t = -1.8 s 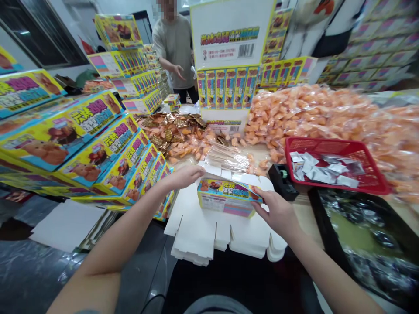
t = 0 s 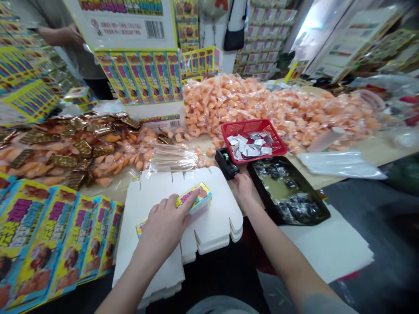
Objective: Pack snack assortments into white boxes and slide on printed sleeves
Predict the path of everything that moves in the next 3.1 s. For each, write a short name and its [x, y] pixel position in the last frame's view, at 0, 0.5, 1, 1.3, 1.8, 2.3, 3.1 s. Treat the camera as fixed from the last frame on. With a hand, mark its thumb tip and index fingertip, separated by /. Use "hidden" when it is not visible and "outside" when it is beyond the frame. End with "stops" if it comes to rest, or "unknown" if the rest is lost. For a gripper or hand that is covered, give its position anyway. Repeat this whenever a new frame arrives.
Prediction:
left hand: [185, 213]/[197, 192] [184, 220]/[193, 214] [191, 214]/[196, 201] [199, 204]/[192, 197] [194, 218]/[191, 191] [175, 219]/[175, 197] [152, 245]/[162, 234]
right hand: [238, 172]/[239, 177] [205, 205]/[209, 183] [200, 208]/[208, 187] [202, 211]/[209, 189] [229, 174]/[240, 166] [239, 168]/[240, 170] [171, 228]/[181, 197]

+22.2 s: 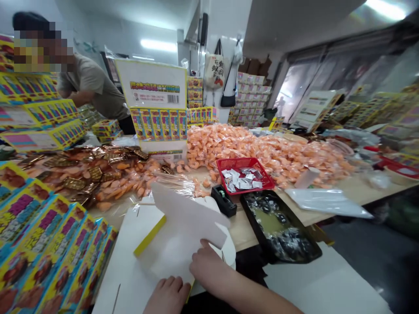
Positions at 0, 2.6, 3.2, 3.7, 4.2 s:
white folding box with yellow edges: [178, 240] [170, 242] [169, 239] [171, 235] [174, 230]
wrapped wooden stick: hidden [169, 253] [182, 246] stops
left hand: [175, 297]/[187, 295] [158, 282]/[172, 260] [175, 277]/[185, 256] unknown
right hand: [197, 271]/[200, 275] [185, 287]/[184, 280] [240, 204]/[241, 210] [273, 208]/[270, 196] [267, 208]/[266, 201]

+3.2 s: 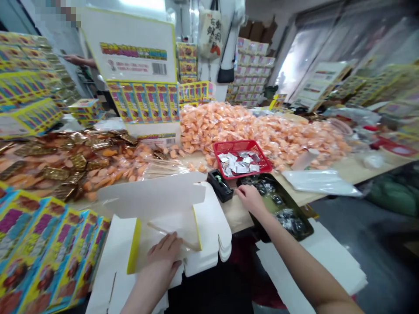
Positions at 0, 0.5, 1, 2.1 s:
white folding box with yellow edges: [164, 227] [166, 223] [168, 218] [177, 223]
right hand: [236, 189]/[237, 195] [269, 191]/[267, 179] [263, 191]/[262, 184] [227, 201]/[226, 200]

